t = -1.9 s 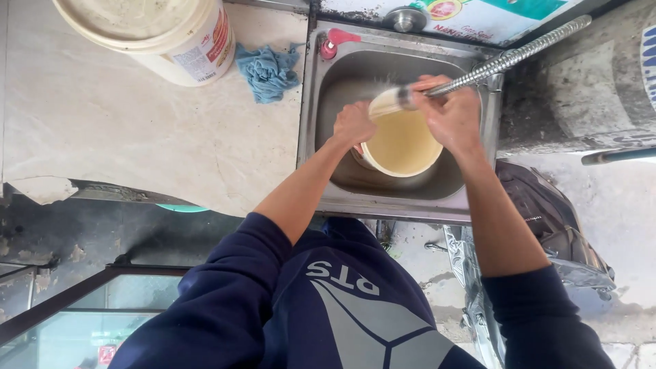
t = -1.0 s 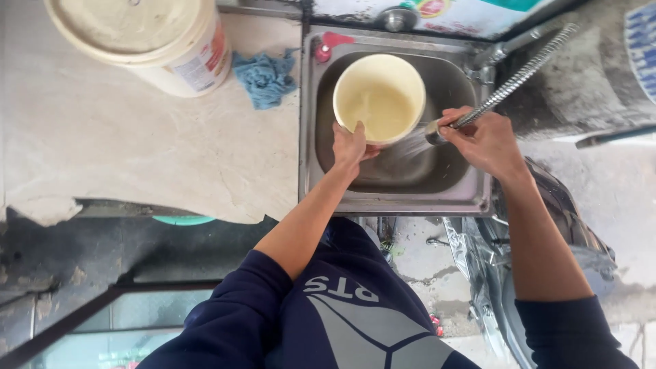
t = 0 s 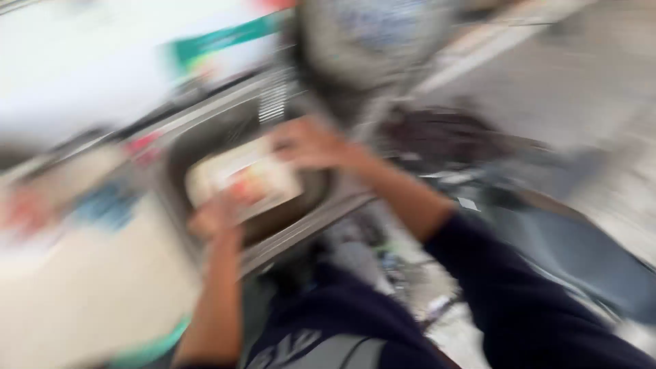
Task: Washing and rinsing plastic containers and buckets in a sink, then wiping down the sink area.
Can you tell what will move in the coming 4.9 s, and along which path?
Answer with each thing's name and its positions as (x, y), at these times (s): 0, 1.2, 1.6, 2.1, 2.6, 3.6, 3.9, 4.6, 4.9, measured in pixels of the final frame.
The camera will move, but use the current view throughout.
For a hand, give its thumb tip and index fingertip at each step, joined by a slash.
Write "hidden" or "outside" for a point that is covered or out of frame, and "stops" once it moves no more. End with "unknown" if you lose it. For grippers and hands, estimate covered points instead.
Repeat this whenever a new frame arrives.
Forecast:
cream plastic bucket with red label: (244, 181) (243, 163) (225, 174) (219, 179) (198, 146) (208, 147) (197, 132) outside outside
chrome spray head on flexible faucet hose: (277, 141) (258, 141) (283, 144) (276, 150) stops
left hand: (226, 199)/(219, 208) (233, 171)/(217, 157) (245, 191)/(240, 188) (152, 191)/(185, 198) (141, 188)/(168, 165) (150, 195)/(177, 178) (124, 180)/(156, 166) outside outside
right hand: (269, 157)/(266, 155) (253, 148)/(252, 146) (273, 147)/(270, 144) (276, 148)/(272, 139) (278, 145)/(277, 149) (300, 105)/(292, 104) (263, 162)/(272, 176) outside outside

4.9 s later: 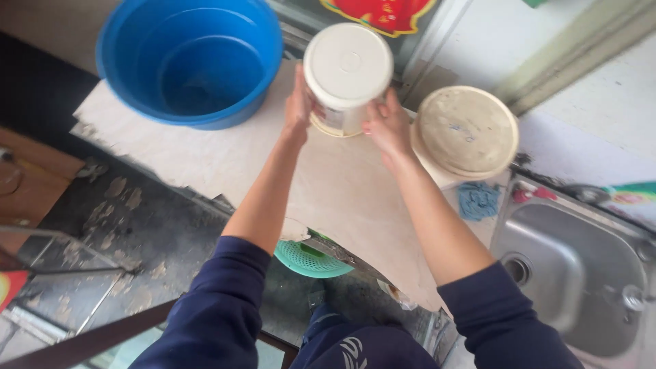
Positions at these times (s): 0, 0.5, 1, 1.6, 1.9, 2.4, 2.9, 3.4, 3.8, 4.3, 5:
cream plastic bucket with red label: (459, 144) (451, 144) (452, 138) (455, 157) stops
round cream lid with handwriting: (466, 130) (464, 127) (480, 122) (581, 118) (575, 265) (527, 270) (550, 269) (496, 265) (544, 249) (528, 248) (558, 263)
blue cleaning cloth: (478, 201) (478, 201) (478, 201) (478, 201) (478, 201) (478, 201) (489, 202) (515, 250) (501, 253) (522, 282) (570, 288)
left hand: (297, 66)/(319, 101) (430, 161)/(412, 113) (471, 164)/(471, 154) (551, 118)/(542, 106) (548, 228)/(537, 231) (512, 245)/(496, 247) (501, 220)/(508, 204) (482, 253)/(459, 247) (538, 242)/(521, 251) (515, 231)/(510, 236) (565, 231)/(524, 237)
right hand: (368, 99)/(370, 89) (510, 143)/(531, 130) (515, 145)/(509, 134) (557, 201)/(573, 184) outside outside outside (533, 234)/(526, 239) (506, 266)/(513, 250) (526, 280)/(520, 269) (572, 270)/(568, 270)

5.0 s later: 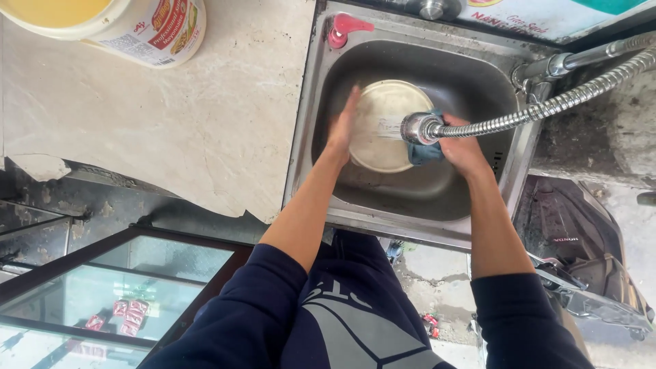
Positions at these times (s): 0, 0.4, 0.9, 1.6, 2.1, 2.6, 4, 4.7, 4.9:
round cream lid with handwriting: (387, 125) (385, 116) (376, 131) (365, 114) (372, 129) (380, 122) (366, 143) (359, 158) (358, 150)
blue cleaning cloth: (424, 148) (374, 135) (369, 109) (384, 144) (382, 110) (365, 162) (387, 144) (379, 144) (376, 144)
left hand: (364, 82)/(354, 98) (353, 89)/(383, 103) (356, 103)/(362, 114) (344, 101)/(361, 102) (350, 103)/(375, 103) (347, 100)/(380, 115) (375, 132)/(378, 121) stops
right hand: (423, 126)/(422, 126) (374, 130)/(371, 121) (385, 98)/(391, 84) (385, 139)/(384, 130) (376, 122)/(389, 92) (364, 148)/(364, 129) (396, 102)/(405, 85) (371, 119)/(407, 81) (382, 118)/(422, 84)

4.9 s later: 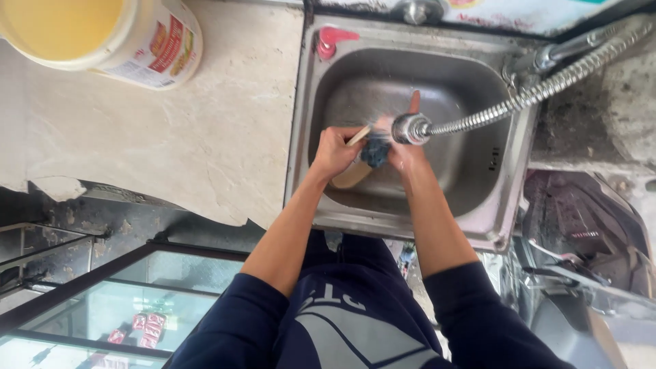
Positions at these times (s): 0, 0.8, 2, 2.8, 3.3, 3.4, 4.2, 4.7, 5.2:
round cream lid with handwriting: (355, 160) (359, 144) (362, 159) (361, 152) (355, 160) (356, 163) (358, 163) (366, 151) (391, 135)
blue cleaning cloth: (375, 153) (385, 149) (385, 153) (367, 144) (370, 139) (371, 144) (372, 133) (386, 154) (399, 177)
left hand: (368, 143)/(373, 132) (364, 140)/(365, 129) (375, 147)/(379, 130) (359, 148)/(369, 133) (362, 145)/(370, 138) (363, 145)/(370, 135) (366, 144)/(370, 132) (378, 144)/(379, 129) (369, 110)/(371, 117)
right hand: (378, 127)/(416, 92) (379, 117)/(412, 75) (380, 126)/(409, 96) (364, 126)/(393, 100) (366, 132)/(404, 85) (366, 131)/(415, 94) (363, 122)/(375, 105) (383, 122)/(390, 111) (406, 147)/(425, 104)

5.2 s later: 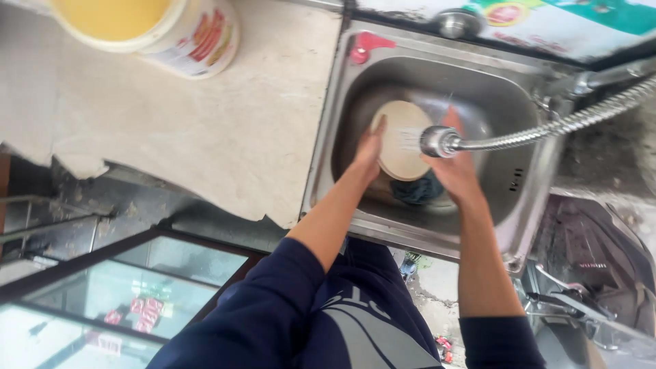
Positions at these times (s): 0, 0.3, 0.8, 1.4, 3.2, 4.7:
round cream lid with handwriting: (403, 139) (403, 127) (386, 121) (387, 120) outside (23, 68)
chrome spray head on flexible faucet hose: (440, 142) (424, 149) (423, 135) (438, 141) (429, 139) (428, 140)
left hand: (383, 112)/(383, 120) (388, 120)/(390, 124) (369, 145)/(388, 120) (379, 132)/(380, 120) outside (420, 158)/(427, 127)
right hand: (417, 153)/(439, 112) (398, 152)/(411, 127) (406, 136)/(418, 119) (420, 141)/(436, 115) (363, 158)/(364, 150) (505, 124)/(538, 111)

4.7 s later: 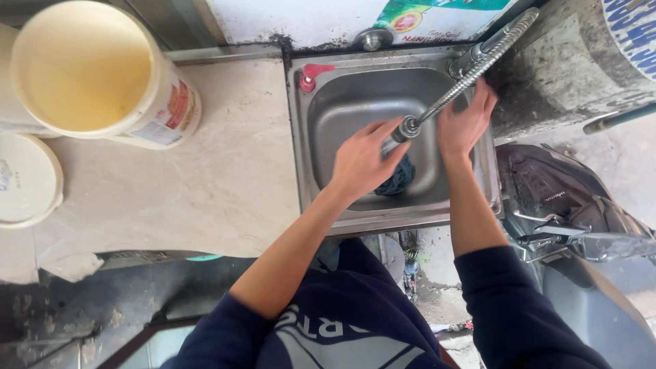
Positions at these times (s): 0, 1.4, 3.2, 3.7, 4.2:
blue cleaning cloth: (396, 176) hidden (335, 202) (103, 217) (105, 194)
chrome spray head on flexible faucet hose: (404, 130) (393, 101) stops
left hand: (406, 142)/(401, 118) (409, 112)/(408, 114) unknown
right hand: (454, 101)/(474, 83) (414, 110)/(399, 107) (348, 201)/(352, 176) (131, 202)/(127, 196) (154, 205)/(134, 194)

